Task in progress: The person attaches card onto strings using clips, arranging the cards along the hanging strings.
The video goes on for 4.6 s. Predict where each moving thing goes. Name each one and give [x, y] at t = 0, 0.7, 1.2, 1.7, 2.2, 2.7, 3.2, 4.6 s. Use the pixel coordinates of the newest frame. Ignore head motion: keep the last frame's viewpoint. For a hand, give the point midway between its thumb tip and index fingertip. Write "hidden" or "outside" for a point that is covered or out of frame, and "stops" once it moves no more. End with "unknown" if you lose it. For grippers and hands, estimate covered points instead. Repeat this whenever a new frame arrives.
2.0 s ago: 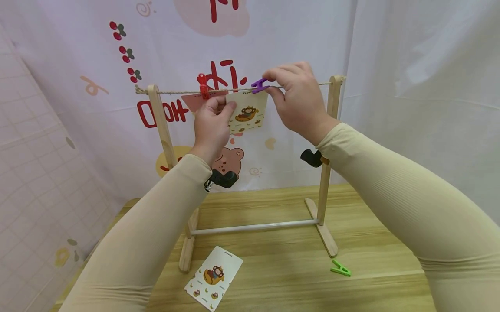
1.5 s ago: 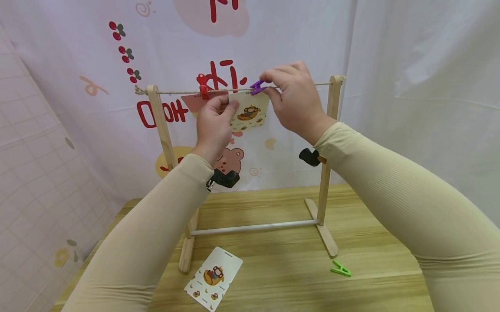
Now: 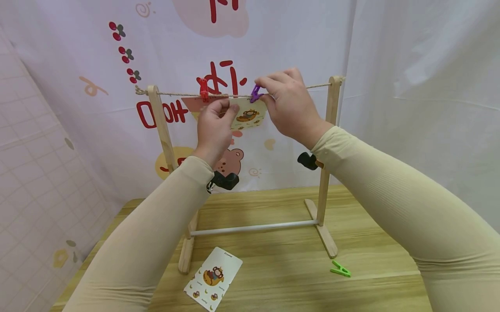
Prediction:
white monkey card: [248, 114] [247, 114] [248, 117] [250, 119] [253, 123] stops
left hand: [238, 102] [238, 103] [236, 102] [235, 103] [236, 110] [237, 138] [234, 174] [225, 249]
right hand: [257, 89] [257, 86] [259, 87] [261, 92] [271, 105] [287, 134] [296, 168] [331, 250]

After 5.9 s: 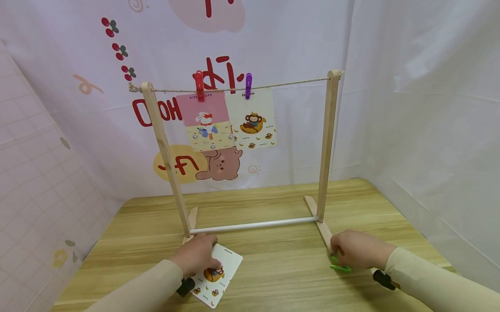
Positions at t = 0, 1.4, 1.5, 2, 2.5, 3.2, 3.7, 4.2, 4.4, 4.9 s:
green clip: [338, 265] [338, 265] [338, 265] [336, 264] [334, 261] [332, 262] [330, 260] [329, 259] [328, 259] [327, 253]
right hand: [339, 261] [341, 265] [341, 265] [336, 267] [337, 265] [331, 269] [329, 266] [328, 265] [327, 264] [328, 256]

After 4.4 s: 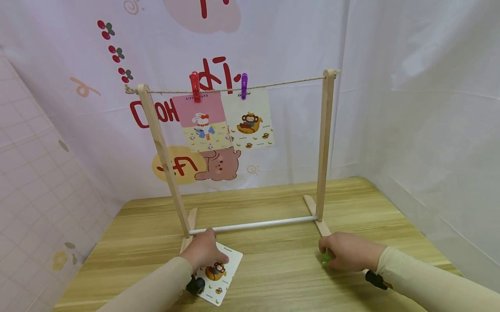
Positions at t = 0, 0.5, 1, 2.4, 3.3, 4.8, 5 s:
white monkey card: [216, 273] [218, 272] [227, 264] [257, 194] [274, 155] [287, 118] [289, 115]
green clip: [326, 257] [325, 251] [323, 242] [317, 189] [316, 153] [309, 105] [308, 99]
left hand: [222, 253] [223, 248] [227, 241] [251, 185] [262, 149] [276, 114] [277, 110]
right hand: [326, 262] [326, 255] [322, 245] [320, 193] [322, 155] [316, 106] [315, 98]

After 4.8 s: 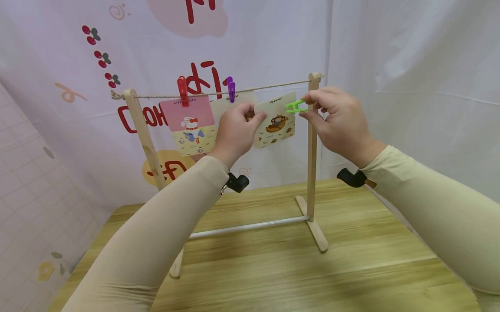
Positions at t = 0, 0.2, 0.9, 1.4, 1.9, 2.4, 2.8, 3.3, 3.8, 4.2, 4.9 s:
white monkey card: [275, 120] [276, 117] [277, 112] [275, 109] [274, 107] [274, 108] [273, 109] [273, 110] [272, 110] stops
green clip: [295, 107] [293, 101] [290, 89] [287, 84] [285, 84] [282, 87] [281, 90] [280, 92] [280, 92] stops
left hand: [264, 116] [265, 113] [266, 105] [266, 103] [266, 101] [267, 101] [267, 102] [267, 103] [267, 103] [267, 103] [264, 100]
right hand: [302, 108] [300, 101] [294, 89] [290, 83] [288, 82] [284, 86] [283, 89] [283, 92] [283, 91] [282, 89] [282, 86]

